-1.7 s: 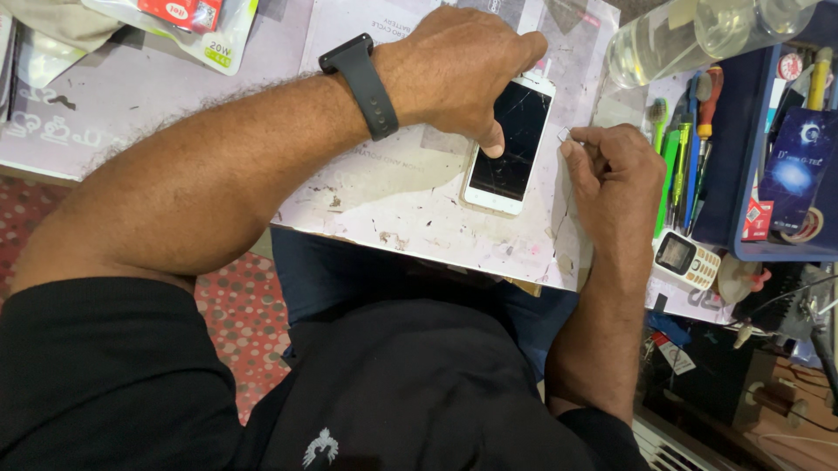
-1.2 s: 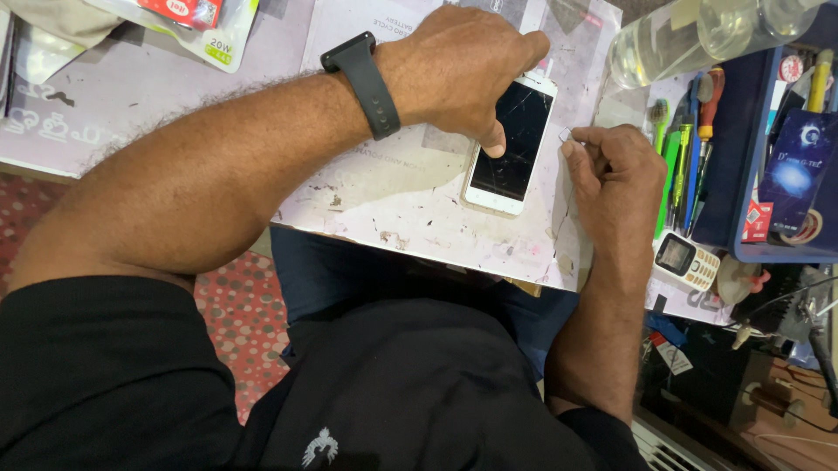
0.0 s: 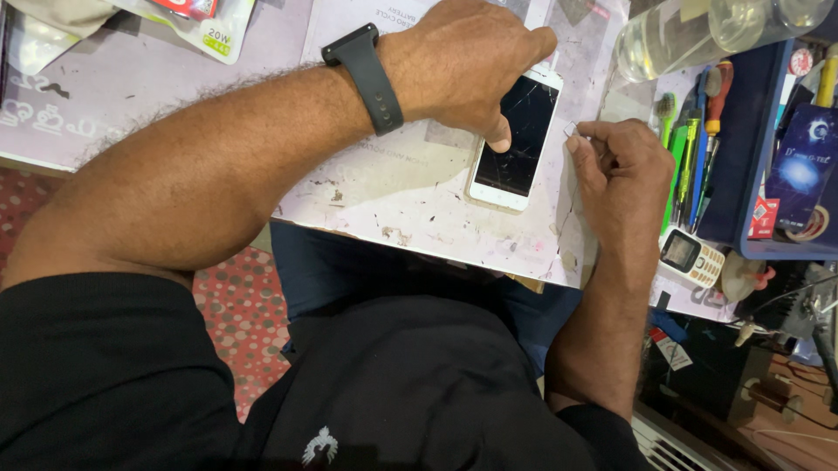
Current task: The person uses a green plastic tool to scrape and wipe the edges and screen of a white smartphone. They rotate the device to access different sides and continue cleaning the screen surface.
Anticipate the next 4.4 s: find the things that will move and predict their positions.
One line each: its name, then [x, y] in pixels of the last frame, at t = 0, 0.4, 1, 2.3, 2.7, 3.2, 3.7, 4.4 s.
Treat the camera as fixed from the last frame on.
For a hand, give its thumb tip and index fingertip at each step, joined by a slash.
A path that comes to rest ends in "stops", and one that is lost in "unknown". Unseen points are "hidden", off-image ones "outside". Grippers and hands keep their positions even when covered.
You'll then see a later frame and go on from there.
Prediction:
white smartphone with cracked screen: [516, 136] [516, 136] [516, 136] [516, 136] [502, 142] [488, 135] [491, 158] [515, 145]
small thin metal blade: [570, 130] [568, 130] [564, 137] [566, 205] [560, 202] [562, 187] [575, 178] [583, 147]
left hand: [500, 142]/[533, 52] [498, 142]/[531, 52] [491, 134]/[518, 60] [496, 192]/[462, 121] [526, 205]/[506, 124] [504, 173]/[469, 142] [486, 183]/[438, 164] [478, 130]/[459, 131]
right hand: [571, 142]/[583, 128] [570, 142]/[582, 128] [570, 145]/[580, 139] [581, 191]/[592, 182] [551, 209]/[569, 185] [570, 196]/[567, 171] [577, 173]/[587, 154] [588, 158]/[599, 154]

